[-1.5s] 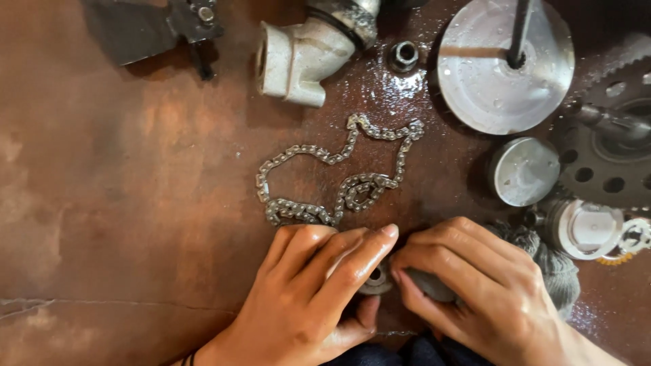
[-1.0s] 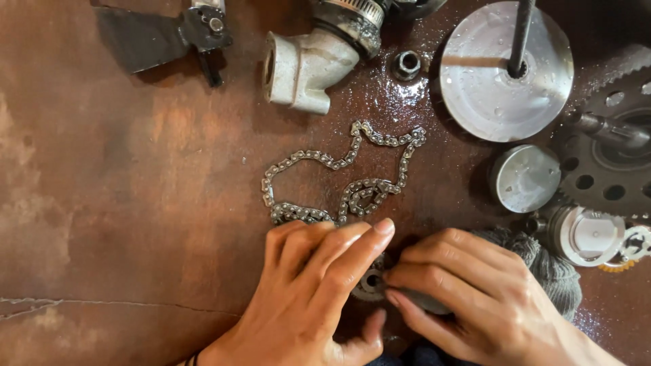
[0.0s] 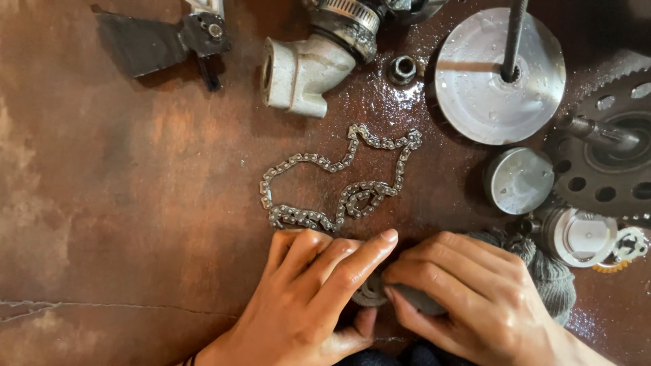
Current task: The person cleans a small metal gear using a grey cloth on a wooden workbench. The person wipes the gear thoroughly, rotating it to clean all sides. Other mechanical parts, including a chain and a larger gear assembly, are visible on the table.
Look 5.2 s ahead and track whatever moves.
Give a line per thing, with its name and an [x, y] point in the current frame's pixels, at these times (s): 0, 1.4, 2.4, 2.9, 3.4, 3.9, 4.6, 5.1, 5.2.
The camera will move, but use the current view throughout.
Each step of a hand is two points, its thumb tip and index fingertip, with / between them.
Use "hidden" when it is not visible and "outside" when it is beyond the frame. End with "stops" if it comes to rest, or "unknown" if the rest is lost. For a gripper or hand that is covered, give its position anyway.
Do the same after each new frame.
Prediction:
small metal gear: [372, 288] [377, 306] [375, 302] [376, 304] [377, 306] [375, 299] [373, 301] [373, 289] [371, 289]
left hand: [365, 310]/[383, 230] [379, 325]/[404, 244] [378, 321]/[399, 241] [379, 322]/[397, 240] [380, 322]/[402, 244] [377, 313]/[394, 243] [376, 313]/[392, 244] [371, 308]/[382, 239] [367, 306]/[380, 238]
right hand: [394, 300]/[395, 275] [391, 314]/[395, 286] [392, 310]/[396, 282] [393, 310]/[399, 293] [393, 305]/[394, 284] [390, 306]/[397, 287] [387, 295]/[391, 271] [394, 297]/[395, 265] [396, 293]/[395, 264]

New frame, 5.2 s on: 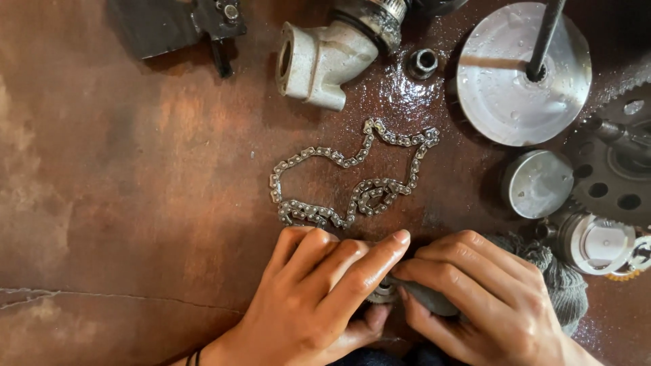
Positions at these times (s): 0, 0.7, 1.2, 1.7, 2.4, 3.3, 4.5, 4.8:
small metal gear: [384, 288] [386, 278] [385, 278] [385, 277] [386, 278] [385, 283] [393, 276] [392, 274]
grey and orange knit cloth glove: [533, 283] [532, 280] [532, 282] [530, 279] [531, 281] [536, 285] [556, 293] [562, 293]
right hand: [409, 293]/[409, 263] [403, 287]/[412, 270] [405, 288]/[409, 273] [404, 289]/[409, 268] [401, 291]/[406, 276] [412, 286]/[416, 273] stops

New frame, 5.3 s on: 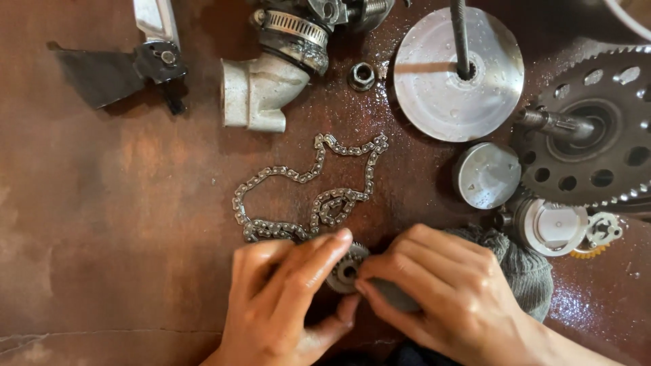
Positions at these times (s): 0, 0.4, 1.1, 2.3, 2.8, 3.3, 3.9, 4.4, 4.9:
small metal gear: [348, 270] [340, 259] [342, 258] [345, 255] [342, 269] [372, 288] [421, 315] [405, 306] [408, 303]
grey and orange knit cloth glove: [500, 278] [495, 278] [501, 280] hidden hidden hidden [535, 339] [520, 325] [515, 315]
left hand: [348, 295]/[340, 235] [338, 283]/[321, 223] [341, 285]/[332, 232] [353, 288]/[343, 223] [339, 295]/[334, 239] [361, 317]/[367, 259] [402, 337]/[427, 289] [399, 329]/[415, 276] [400, 325]/[414, 271]
right hand: [365, 295]/[369, 275] [375, 284]/[370, 261] [370, 276]/[368, 251] unknown

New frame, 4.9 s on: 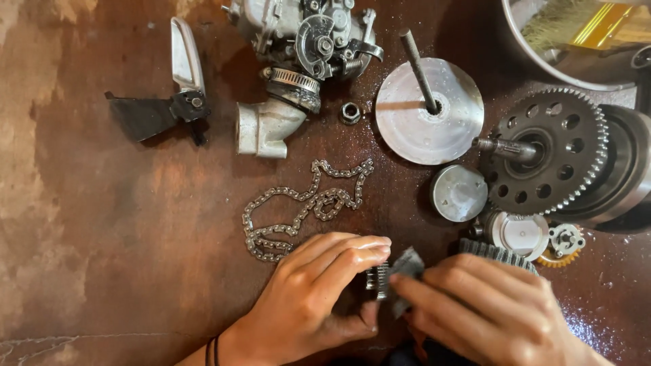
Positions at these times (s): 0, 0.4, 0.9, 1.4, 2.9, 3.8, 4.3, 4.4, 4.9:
grey and orange knit cloth glove: [466, 290] [463, 289] [459, 290] [456, 286] [436, 287] [439, 293] [440, 285] stops
left hand: [375, 301]/[381, 253] [374, 302]/[384, 252] [377, 301]/[382, 251] [373, 301]/[381, 253] [377, 321]/[377, 251] [375, 302]/[374, 252] [370, 303]/[375, 249] [369, 306]/[376, 249] [368, 309]/[374, 252]
right hand: [426, 319]/[399, 274] [419, 323]/[396, 285] [414, 316]/[399, 284] [411, 315]/[394, 285] [415, 325]/[379, 291] [423, 305]/[399, 281] [409, 310]/[395, 279] [408, 312]/[394, 283] [409, 306]/[397, 282]

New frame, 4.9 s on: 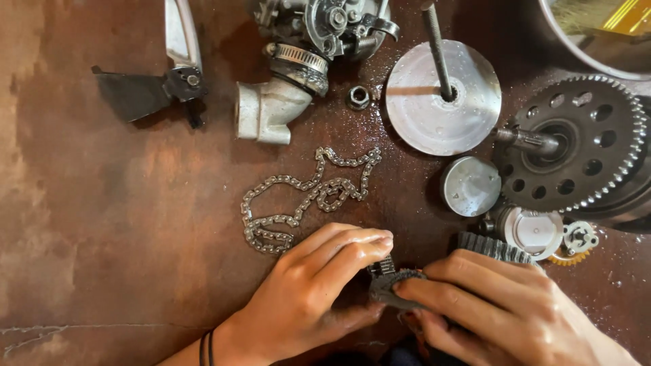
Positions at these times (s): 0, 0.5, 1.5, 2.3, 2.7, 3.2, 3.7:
small metal gear: [382, 270] [383, 273] [348, 277] [358, 275] [356, 276] [348, 275] [349, 272]
grey and orange knit cloth glove: [456, 289] [459, 290] [456, 287] [442, 288] [443, 296] [449, 292] [458, 284]
left hand: [376, 310]/[387, 250] [377, 314]/[388, 246] [353, 303]/[346, 248] [357, 301]/[355, 240] [357, 301]/[353, 243] [361, 313]/[349, 232] [350, 304]/[349, 230]
right hand: [421, 308]/[410, 283] [424, 302]/[410, 286] [426, 283]/[415, 253] [407, 307]/[386, 280] [422, 307]/[398, 282] [432, 303]/[414, 279] [396, 311]/[379, 287]

